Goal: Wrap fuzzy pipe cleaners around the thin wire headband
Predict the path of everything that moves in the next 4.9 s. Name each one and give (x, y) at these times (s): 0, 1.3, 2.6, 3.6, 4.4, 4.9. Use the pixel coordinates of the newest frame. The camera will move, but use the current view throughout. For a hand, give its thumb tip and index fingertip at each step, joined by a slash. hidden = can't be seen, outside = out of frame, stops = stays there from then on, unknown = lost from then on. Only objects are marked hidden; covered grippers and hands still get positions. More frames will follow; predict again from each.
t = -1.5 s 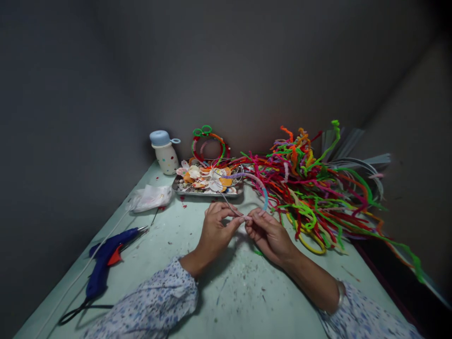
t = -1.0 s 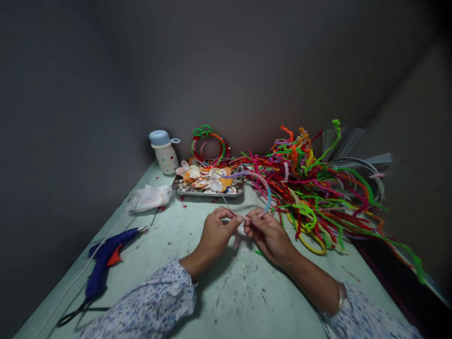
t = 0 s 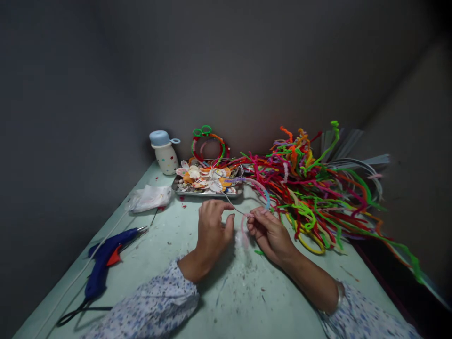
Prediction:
pale pink pipe cleaner: (244, 232) (242, 230) (242, 209) (243, 206) (240, 208) (242, 227)
left hand: (232, 215)/(235, 210) (241, 221)/(242, 221) (240, 218)/(239, 220) (239, 220)/(247, 219) stops

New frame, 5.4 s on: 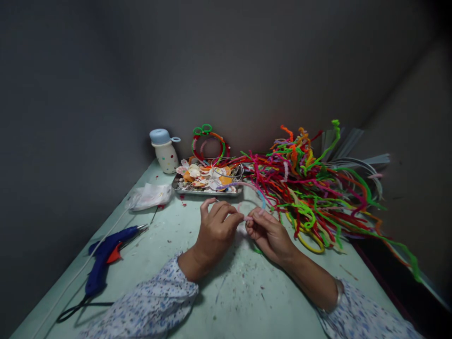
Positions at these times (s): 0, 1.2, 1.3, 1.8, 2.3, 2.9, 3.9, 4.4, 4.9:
pale pink pipe cleaner: (241, 222) (242, 227) (242, 227) (242, 227) (242, 223) (242, 222) (243, 223) (244, 228) (242, 232)
right hand: (255, 213)/(254, 217) (254, 212)/(255, 217) (255, 213)/(254, 217) (250, 216)/(248, 219) (247, 216)/(248, 219) (246, 217)/(247, 219) (249, 216)/(250, 219) stops

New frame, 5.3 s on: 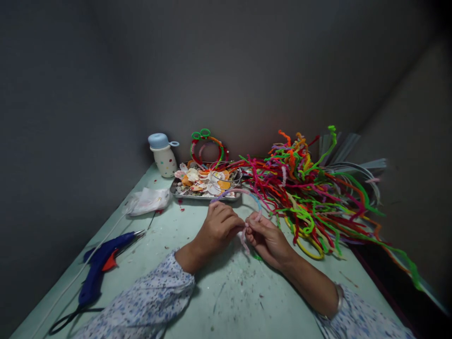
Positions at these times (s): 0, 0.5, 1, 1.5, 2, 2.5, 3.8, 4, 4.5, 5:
pale pink pipe cleaner: (243, 239) (246, 239) (245, 233) (244, 232) (244, 229) (241, 226) (239, 224) (239, 224) (244, 216) (240, 210)

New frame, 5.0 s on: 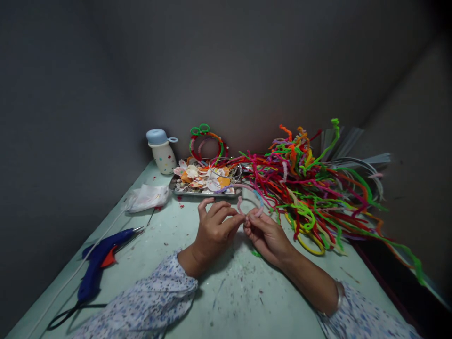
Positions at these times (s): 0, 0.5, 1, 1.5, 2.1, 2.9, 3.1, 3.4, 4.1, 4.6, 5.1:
pale pink pipe cleaner: (239, 206) (240, 206) (239, 206) (242, 210) (241, 225) (241, 224) (241, 224) (241, 225) (241, 225) (242, 227) (241, 233)
left hand: (240, 219)/(246, 218) (239, 219)/(245, 218) (237, 219)/(244, 219) (239, 220)/(243, 220) (239, 221)/(242, 220) (240, 221)/(241, 222) (241, 221)/(242, 221) (240, 221)/(239, 222) (240, 222)/(240, 225) (238, 222)/(242, 221) (243, 223)/(243, 222)

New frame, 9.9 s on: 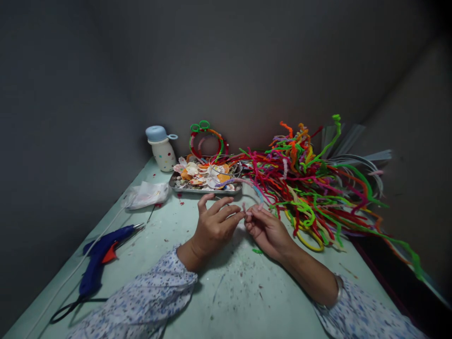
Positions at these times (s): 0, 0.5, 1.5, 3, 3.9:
pale pink pipe cleaner: (244, 210) (242, 211) (237, 205) (241, 220) (246, 214)
left hand: (238, 218)/(247, 216) (238, 217)/(248, 217) (239, 215)/(245, 215) (239, 217)/(241, 217) (241, 213)/(237, 201)

